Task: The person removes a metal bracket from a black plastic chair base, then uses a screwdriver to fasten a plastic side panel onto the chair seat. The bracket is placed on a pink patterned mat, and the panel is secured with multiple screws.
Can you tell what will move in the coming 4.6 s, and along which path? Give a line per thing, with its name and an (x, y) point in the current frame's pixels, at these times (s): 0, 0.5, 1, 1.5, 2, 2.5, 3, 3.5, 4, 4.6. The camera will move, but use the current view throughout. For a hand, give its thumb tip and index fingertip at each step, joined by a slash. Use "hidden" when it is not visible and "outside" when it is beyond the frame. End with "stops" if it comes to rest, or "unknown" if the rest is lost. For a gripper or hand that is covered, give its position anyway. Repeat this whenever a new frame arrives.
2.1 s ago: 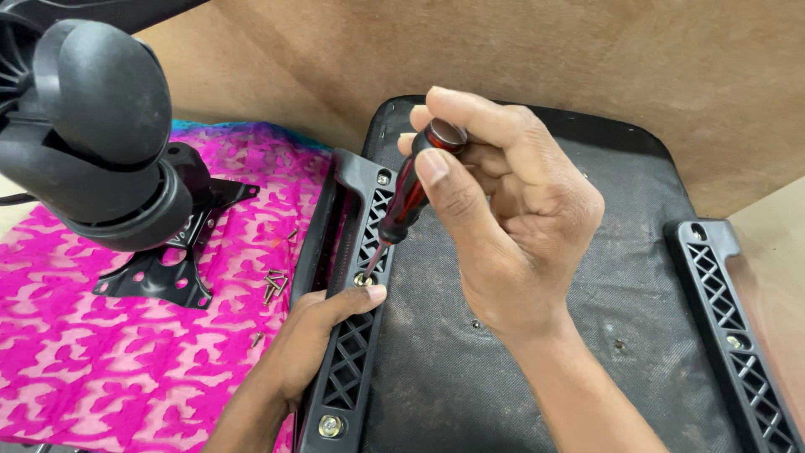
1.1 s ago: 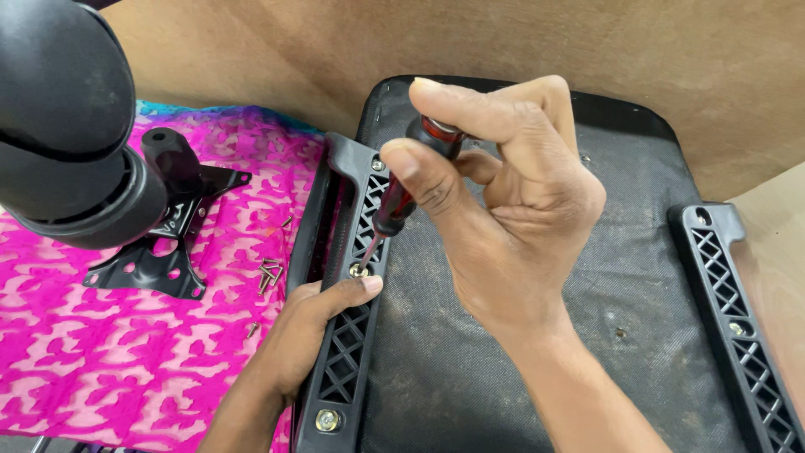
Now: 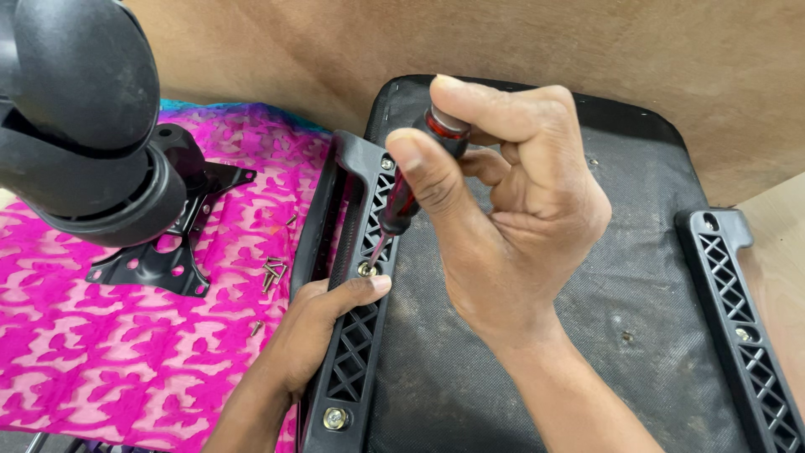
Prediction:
red and black screwdriver: (404, 199) (402, 200) (406, 205) (399, 199) (383, 201) (373, 206) (399, 189) (412, 177) (396, 190) (387, 199)
left hand: (376, 283)/(376, 316) (377, 283)/(374, 318) (377, 284)/(373, 322) (377, 282)/(374, 318) (376, 284)/(380, 316) (373, 283)/(379, 316) (375, 280)/(374, 316) (370, 267)/(324, 248) (376, 272)/(363, 250) (378, 271)/(359, 264)
right hand: (402, 141)/(441, 98) (400, 144)/(432, 105) (396, 146)/(433, 109) (389, 146)/(424, 101) (369, 161)/(399, 98) (364, 170)/(383, 108) (425, 140)/(426, 103) (445, 123)/(447, 98) (390, 142)/(416, 95) (375, 158)/(403, 108)

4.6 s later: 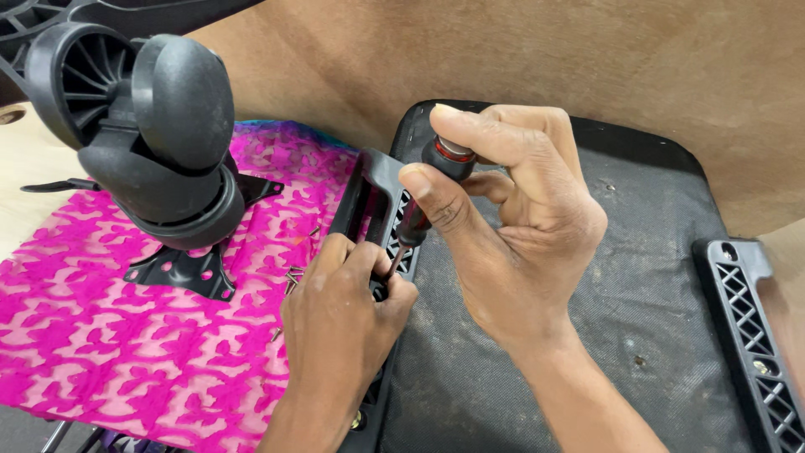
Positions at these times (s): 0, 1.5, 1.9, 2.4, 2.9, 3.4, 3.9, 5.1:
red and black screwdriver: (420, 211) (417, 219) (432, 203) (434, 198) (448, 201) (440, 199) (430, 199) (424, 194)
left hand: (398, 281)/(380, 273) (395, 271)/(371, 256) (394, 277)/(369, 278) (378, 240)/(329, 241) (405, 244)/(409, 282) (398, 238)/(402, 267) stops
right hand: (411, 175)/(440, 131) (417, 177)/(444, 131) (456, 156)/(480, 109) (449, 149)/(479, 108) (457, 138)/(481, 103) (436, 135)/(470, 99) (438, 142)/(466, 97) (427, 159)/(451, 95)

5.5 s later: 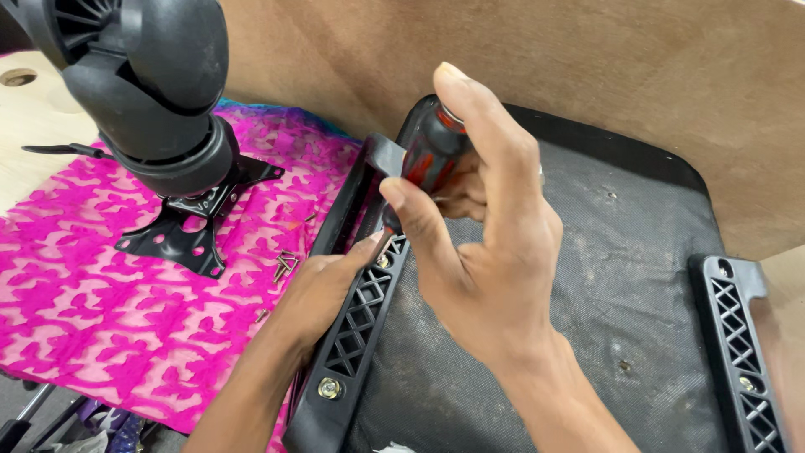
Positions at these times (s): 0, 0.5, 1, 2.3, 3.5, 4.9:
red and black screwdriver: (421, 170) (356, 326) (353, 321) (282, 349) (273, 373) (284, 334)
left hand: (373, 239)/(388, 280) (349, 282)/(372, 318) (353, 295)/(377, 309) (293, 300)/(307, 284) (384, 303)/(383, 299) (373, 313)/(373, 321)
right hand: (384, 182)/(462, 82) (330, 363)/(392, 270) (323, 366)/(375, 264) (227, 387)/(253, 292) (203, 393)/(219, 285) (245, 335)/(289, 234)

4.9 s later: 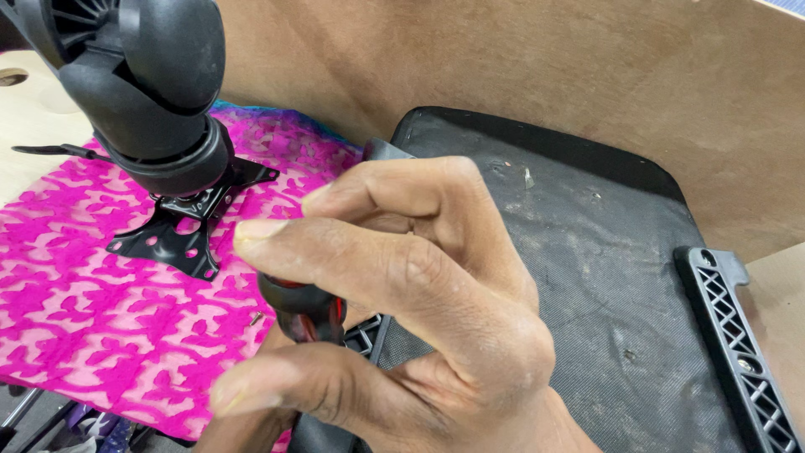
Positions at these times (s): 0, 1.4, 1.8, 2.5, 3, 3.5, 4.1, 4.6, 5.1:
red and black screwdriver: (308, 315) (334, 303) (332, 331) (407, 302) (440, 315) (445, 311) (454, 302) (467, 328) (479, 343)
left hand: (372, 313)/(371, 322) (367, 315)/(368, 322) (369, 313)/(372, 315) (376, 298)/(373, 322) (384, 298)/(377, 316) stops
right hand: (268, 317)/(314, 217) (238, 360)/(291, 227) (268, 352)/(305, 244) (401, 280)/(448, 210) (440, 303)/(502, 243) (472, 304)/(524, 222) (495, 273)/(528, 214) (473, 302)/(539, 201) (451, 335)/(556, 247)

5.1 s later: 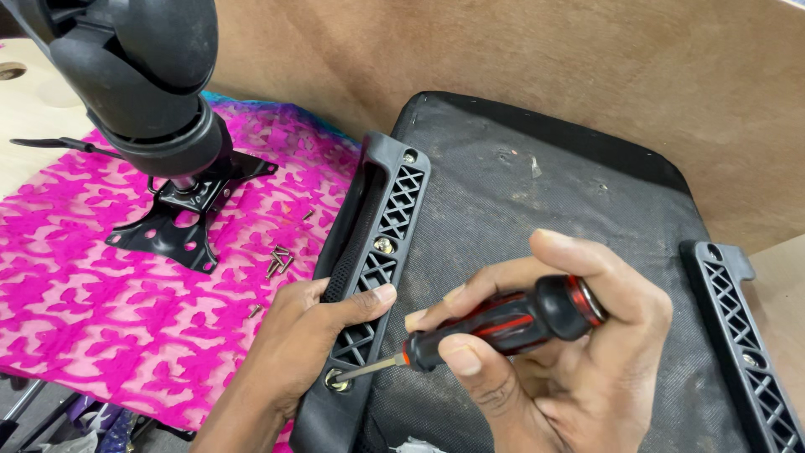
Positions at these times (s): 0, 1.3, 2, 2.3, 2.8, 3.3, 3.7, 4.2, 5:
red and black screwdriver: (475, 333) (464, 328) (469, 337) (463, 336) (466, 340) (479, 338) (476, 355) (473, 340) (467, 322)
left hand: (387, 291)/(376, 315) (389, 289)/(374, 315) (389, 292)/(376, 315) (386, 294)/(375, 317) (386, 295)/(374, 319) (393, 298)/(379, 328) (394, 301)/(381, 329) (388, 310)/(379, 333) (388, 310)/(382, 326)
right hand: (448, 326)/(554, 235) (447, 288)/(495, 241) (473, 316)/(490, 252) (472, 302)/(481, 223) (479, 310)/(481, 233) (488, 291)/(490, 226) (471, 322)/(480, 270) (456, 374)/(468, 255) (482, 319)/(499, 222)

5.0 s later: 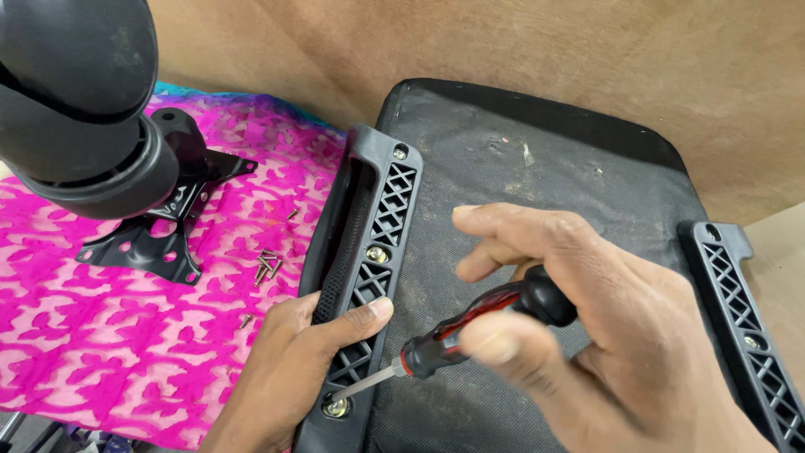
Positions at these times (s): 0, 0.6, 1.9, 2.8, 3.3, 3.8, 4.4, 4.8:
red and black screwdriver: (458, 337) (476, 385) (452, 361) (466, 389) (484, 397) (463, 380) (464, 387) (475, 388)
right hand: (473, 333)/(489, 223) (449, 394)/(470, 268) (461, 332)/(468, 272) (454, 402)/(463, 317) (494, 390)/(501, 355) (460, 380)/(466, 286) (444, 397)/(445, 296) (471, 424)/(466, 307)

